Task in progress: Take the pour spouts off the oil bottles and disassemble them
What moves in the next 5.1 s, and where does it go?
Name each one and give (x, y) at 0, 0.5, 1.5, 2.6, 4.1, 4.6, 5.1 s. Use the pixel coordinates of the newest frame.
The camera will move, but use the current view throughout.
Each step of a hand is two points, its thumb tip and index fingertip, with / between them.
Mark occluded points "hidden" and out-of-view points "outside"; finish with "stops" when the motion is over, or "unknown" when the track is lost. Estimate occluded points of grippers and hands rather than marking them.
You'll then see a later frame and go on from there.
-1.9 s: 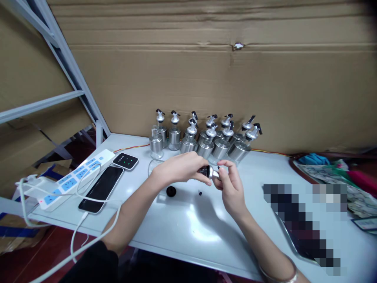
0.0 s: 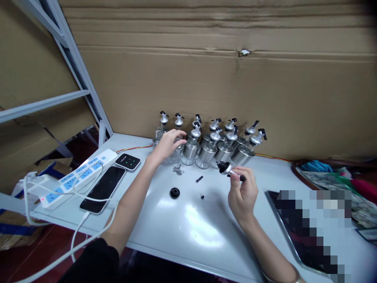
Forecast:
silver pour spout: (230, 171) (226, 171) (206, 176) (196, 178) (196, 183) stops
black round spout stopper: (223, 167) (218, 167) (201, 174) hidden hidden hidden hidden
black spout lever: (240, 178) (236, 177) (219, 180) (202, 175) (200, 178) stops
left hand: (185, 141)/(186, 136) (173, 135)/(181, 128) (206, 185)/(206, 163) (196, 183)/(201, 170) (197, 188)/(201, 173) (196, 190)/(194, 187) (195, 190)/(193, 188)
right hand: (233, 174)/(228, 174) (229, 174)/(225, 174) (210, 178)/(213, 184) (201, 182)/(205, 169) (200, 184)/(199, 175) (197, 187)/(195, 180) (196, 188)/(199, 192)

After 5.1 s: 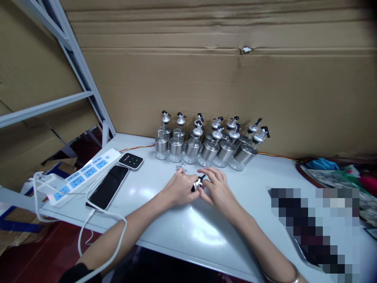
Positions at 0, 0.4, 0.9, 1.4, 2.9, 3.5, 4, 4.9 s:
silver pour spout: (197, 183) (196, 185) (193, 183) (193, 177) (193, 171) (197, 183) stops
left hand: (198, 189)/(196, 186) (198, 190)/(195, 187) (193, 189)/(194, 189) (196, 179)/(194, 178) (195, 173)/(195, 173) (199, 185)/(201, 185) (199, 185)/(203, 187) (205, 188)/(204, 183)
right hand: (199, 187)/(202, 190) (199, 188)/(201, 193) (205, 186)/(205, 193) (211, 176)/(206, 174) (209, 183)/(200, 181) (204, 183)/(200, 182) (203, 183)/(200, 184) (206, 179)/(202, 187)

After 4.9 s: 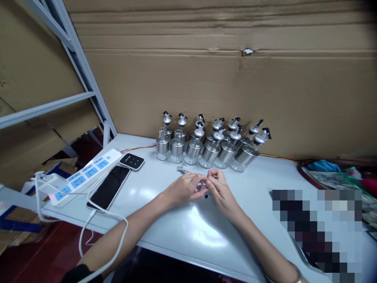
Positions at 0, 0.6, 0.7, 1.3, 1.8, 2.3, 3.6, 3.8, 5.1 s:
silver pour spout: (200, 186) (202, 184) (203, 184) (194, 176) (193, 177) (193, 175) (203, 182) stops
tiny black spout cap: hidden hidden hidden (207, 185) (206, 196) (208, 194) hidden hidden hidden
left hand: (206, 190)/(205, 184) (207, 189)/(207, 184) (206, 188)/(206, 184) (197, 177)/(197, 176) (197, 176)/(197, 176) (198, 177)/(196, 176) (201, 183)/(198, 181) (203, 184)/(199, 184) (210, 192)/(209, 175)
right hand: (207, 180)/(203, 188) (208, 180)/(208, 195) (208, 180)/(210, 195) (208, 184)/(205, 190) (206, 192)/(206, 199) (207, 191)/(209, 196) (207, 178)/(201, 178) (209, 176)/(201, 177) (207, 180)/(204, 181)

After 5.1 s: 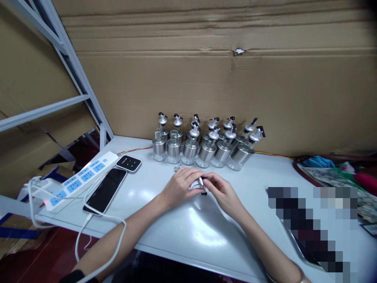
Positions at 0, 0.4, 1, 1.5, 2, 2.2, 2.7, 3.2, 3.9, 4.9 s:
silver pour spout: (197, 183) (198, 183) (193, 185) (189, 187) (188, 183) (191, 182) (187, 184) (186, 185) (185, 185) (178, 166)
black round spout stopper: hidden hidden hidden (199, 194) (196, 190) (200, 184) (194, 185) (194, 186) (193, 187) (193, 196)
left hand: (206, 191)/(204, 175) (207, 193)/(201, 181) (205, 197)/(196, 189) (200, 198)/(194, 194) (197, 192)/(192, 191) (197, 194)/(198, 182) (191, 193)/(192, 183) (192, 198)/(191, 184) (192, 197)/(190, 185) (177, 170)/(181, 164)
right hand: (203, 180)/(200, 181) (202, 181)/(203, 185) (198, 186)/(201, 188) (197, 197)/(195, 197) (199, 196)/(194, 197) (201, 187)/(202, 183) (194, 188)/(194, 184) (196, 192)/(196, 189) (197, 194)/(197, 196) (194, 198)/(192, 195)

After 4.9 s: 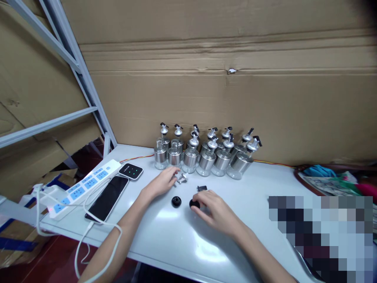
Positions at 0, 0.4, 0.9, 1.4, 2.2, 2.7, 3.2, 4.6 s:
silver pour spout: (178, 175) (181, 181) (178, 183) (173, 186) stops
black round spout stopper: (194, 204) (185, 210) stops
glass oil bottle with steel sleeve: (190, 158) (190, 158) (190, 158) (190, 158) (188, 159) (187, 161) (190, 170) (190, 158)
left hand: (177, 179)/(182, 172) (185, 187)/(190, 179) (182, 184)/(189, 182) (180, 173)/(174, 179) (173, 174)/(167, 184) (197, 183)/(181, 157) (195, 188)/(189, 170) (173, 166)/(151, 151)
right hand: (194, 206)/(193, 204) (191, 216)/(187, 214) (193, 210)/(187, 205) (226, 173)/(248, 193) (189, 143)/(193, 140) (195, 140)/(193, 135) (208, 132)/(194, 139) (194, 149)/(196, 143)

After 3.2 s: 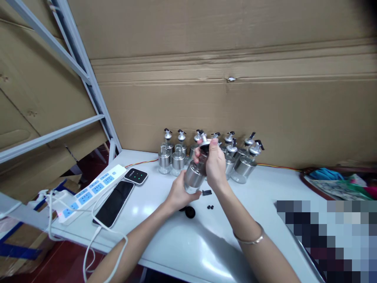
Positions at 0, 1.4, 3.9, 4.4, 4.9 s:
glass oil bottle with steel sleeve: (195, 175) (194, 162) stops
silver pour spout with black lever: (205, 144) (202, 147) (271, 154) (259, 159) (239, 168)
left hand: (200, 192)/(193, 174) (177, 170)/(155, 156) (174, 172)/(158, 157) (173, 172)/(158, 157) (174, 169)/(165, 155)
right hand: (211, 137)/(198, 144) (198, 154)/(199, 148) (280, 145)/(272, 152) (267, 150)/(253, 157) unknown

